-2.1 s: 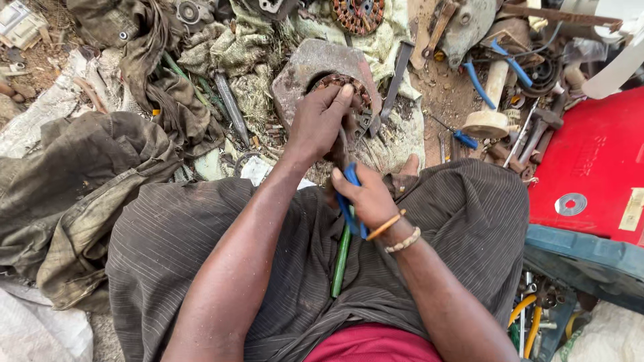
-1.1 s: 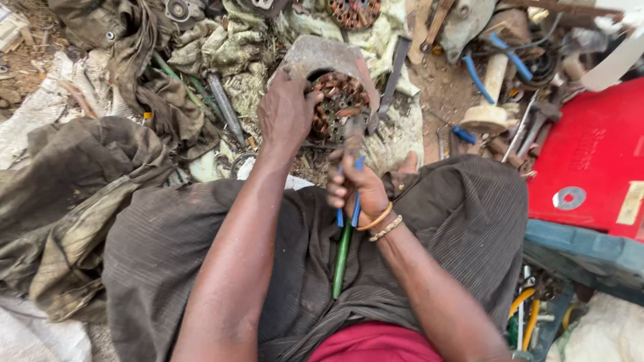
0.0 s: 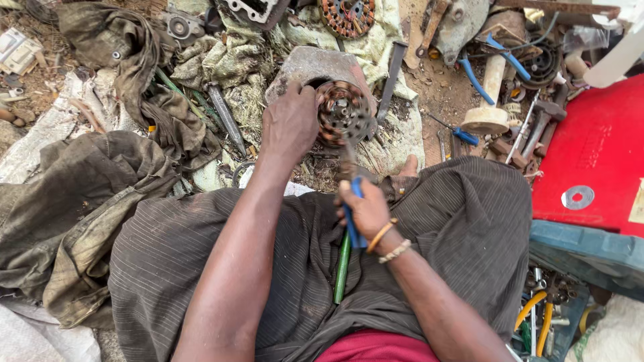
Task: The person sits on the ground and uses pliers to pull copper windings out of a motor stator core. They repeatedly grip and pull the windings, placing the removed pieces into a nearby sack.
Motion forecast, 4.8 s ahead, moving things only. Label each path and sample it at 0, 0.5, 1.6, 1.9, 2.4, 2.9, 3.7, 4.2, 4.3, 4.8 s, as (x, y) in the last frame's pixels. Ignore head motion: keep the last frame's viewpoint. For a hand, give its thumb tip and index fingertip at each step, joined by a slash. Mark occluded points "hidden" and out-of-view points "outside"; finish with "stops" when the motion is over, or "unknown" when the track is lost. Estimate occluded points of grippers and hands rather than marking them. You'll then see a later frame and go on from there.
blue-handled pliers: (352, 191) (361, 181) (334, 203) (363, 197) (354, 176) (358, 169) (342, 188) (348, 181) (351, 180) (355, 181)
round stator core with copper windings: (341, 112) (343, 101) (327, 114) (327, 114) (337, 102) (338, 99) (336, 101) (337, 102) (338, 104) (344, 99)
left hand: (311, 100)/(305, 104) (316, 98)/(307, 94) (19, 4)/(12, 7) outside (326, 102)/(319, 69) (325, 103)/(321, 72) (329, 80)/(314, 107) (323, 91)/(311, 99) (323, 93)/(311, 105) (325, 93)/(311, 99)
right hand: (341, 184)/(337, 182) (356, 169)/(345, 173) (326, 206)/(315, 206) (358, 200)/(350, 179) (354, 168)/(343, 165) (351, 158)/(344, 155) (339, 186)/(329, 182) (342, 177)/(340, 180) (343, 177)/(346, 168) (353, 172)/(334, 163)

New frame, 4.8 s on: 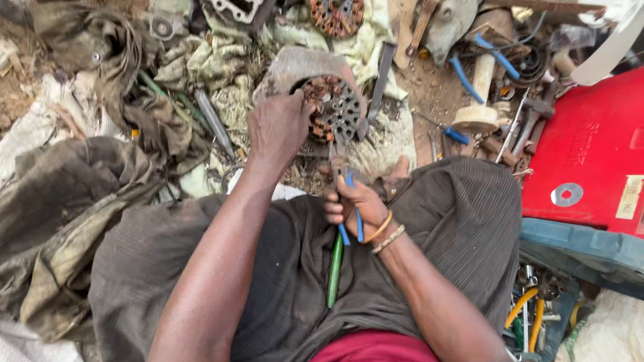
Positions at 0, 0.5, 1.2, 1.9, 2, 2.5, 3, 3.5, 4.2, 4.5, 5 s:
blue-handled pliers: (344, 187) (346, 188) (343, 191) (361, 169) (365, 164) (339, 198) (363, 175) (334, 177) (341, 196) (363, 204) (377, 197)
left hand: (311, 101)/(297, 106) (305, 101)/(300, 96) (306, 103)/(294, 118) (302, 105)/(297, 97) (308, 113)/(297, 118) (290, 74)/(289, 99) (320, 102)/(309, 86) (316, 109)/(290, 105) (171, 20)/(168, 46) (127, 28)/(130, 39) (337, 127)/(331, 135)
right hand: (341, 179)/(322, 170) (341, 173)/(328, 164) (336, 196)/(327, 170) (361, 158)/(341, 158) (363, 150)/(350, 150) (336, 195)/(326, 184) (351, 168)/(350, 175) (333, 163)/(322, 164) (339, 194)/(323, 180) (364, 203)/(352, 189) (374, 199)/(364, 189)

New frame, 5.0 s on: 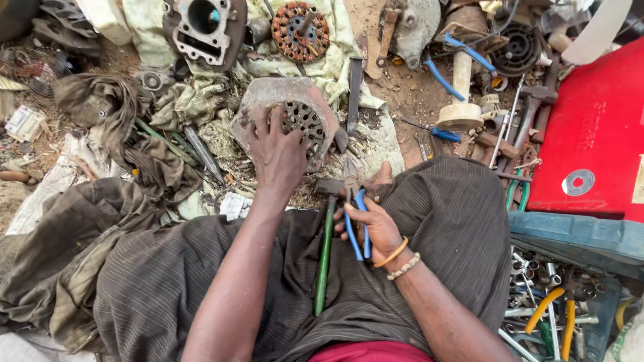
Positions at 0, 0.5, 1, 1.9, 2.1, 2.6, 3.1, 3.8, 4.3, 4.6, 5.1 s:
blue-handled pliers: (354, 204) (349, 200) (349, 204) (331, 201) (332, 194) (323, 196) (325, 192) (326, 199) (322, 200) (325, 188) (337, 178)
round stator core with copper windings: (295, 129) (292, 130) (301, 131) (287, 125) (286, 129) (284, 125) (271, 128) (277, 130) (280, 128) (283, 127) (269, 132)
left hand: (302, 143)/(299, 150) (303, 140)/(295, 150) outside (282, 117)/(278, 100) (290, 120)/(276, 98) (284, 123)/(275, 106) (302, 120)/(296, 113) (279, 116)/(271, 103) (273, 115)/(266, 114) (275, 117)/(264, 116) (281, 112)/(270, 110)
right hand: (350, 206)/(342, 197) (346, 201)/(336, 191) (348, 208)/(340, 200) (324, 204)/(323, 192) (321, 194)/(323, 183) (318, 189)/(305, 192) (312, 201)/(320, 204) (321, 203)/(335, 207) (306, 200)/(314, 207) (315, 179)/(300, 179) (330, 187)/(334, 168)

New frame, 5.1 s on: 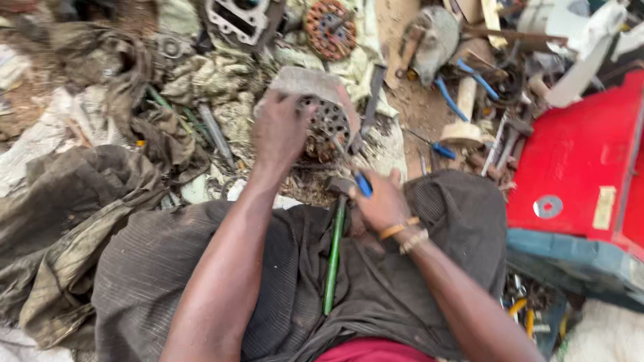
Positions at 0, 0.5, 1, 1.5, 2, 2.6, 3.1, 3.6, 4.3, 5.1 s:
blue-handled pliers: (359, 181) (370, 176) (378, 154) (367, 165) (350, 200) (360, 185) (348, 192) (348, 186) (346, 195) (371, 192)
round stator core with copper windings: (320, 127) (327, 123) (324, 121) (325, 128) (305, 125) (305, 125) (317, 120) (322, 123) (320, 119) (316, 121)
left hand: (321, 106)/(306, 101) (327, 93)/(311, 109) (305, 109)/(301, 99) (300, 103)/(295, 99) (246, 52)/(231, 76) (225, 40)/(186, 15) (305, 107)/(306, 94) (304, 112)/(305, 99) (310, 103)/(312, 94) (350, 168)/(373, 127)
right hand: (352, 189)/(357, 171) (359, 187)/(363, 187) (393, 169)/(386, 158) (350, 171)/(369, 180) (345, 197)/(328, 198) (360, 188)/(348, 183) (341, 198)/(347, 204) (347, 192)/(352, 180) (340, 198)/(331, 197) (372, 195)/(360, 187)

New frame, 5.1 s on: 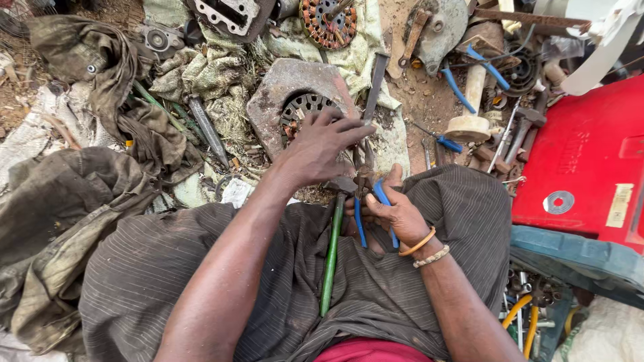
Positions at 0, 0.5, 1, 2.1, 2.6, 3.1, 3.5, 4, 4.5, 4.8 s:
blue-handled pliers: (370, 193) (367, 190) (357, 192) (355, 192) (358, 177) (323, 188) (333, 206) (348, 187) (350, 171) (342, 168)
round stator core with copper windings: (309, 122) (309, 122) (309, 122) (309, 122) (316, 123) (296, 117) (296, 117) (317, 117) stops
left hand: (348, 169)/(371, 128) (350, 142)/(353, 127) (339, 102)/(339, 130) (304, 96)/(307, 102) (304, 109)/(296, 100) (268, 71)/(265, 84) outside (302, 104)/(297, 83) (295, 109)/(297, 91) (302, 101)/(300, 90)
right hand: (371, 196)/(359, 188) (367, 194)/(353, 183) (362, 197)/(344, 186) (361, 179)/(333, 182) (364, 175)/(362, 159) (318, 195)/(322, 198) (332, 208)/(319, 206) (337, 189)/(337, 190) (341, 177)/(350, 167) (341, 160)/(325, 167)

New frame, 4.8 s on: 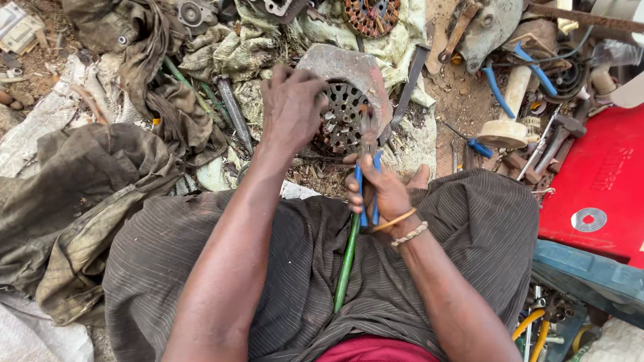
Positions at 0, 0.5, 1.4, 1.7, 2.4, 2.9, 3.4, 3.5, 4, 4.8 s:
blue-handled pliers: (367, 169) (358, 203) (366, 194) (361, 180) (354, 200) (355, 208) (366, 196) (353, 206) (371, 183) (380, 184)
left hand: (332, 96)/(330, 83) (342, 80)/(330, 79) (323, 87)/(314, 92) (320, 84)/(314, 89) (334, 74)/(325, 72) (331, 88)/(323, 83) (322, 87)/(312, 84) (326, 86)/(316, 88) (320, 84)/(303, 90) (355, 81)/(343, 97)
right hand: (367, 161)/(348, 166) (351, 202)/(343, 204) (367, 187)/(346, 186) (364, 185)/(370, 167) (349, 195)/(341, 199) (350, 201)/(340, 203) (359, 193)/(352, 199) (350, 199)/(342, 204) (359, 183)/(357, 186) (369, 187)/(367, 190)

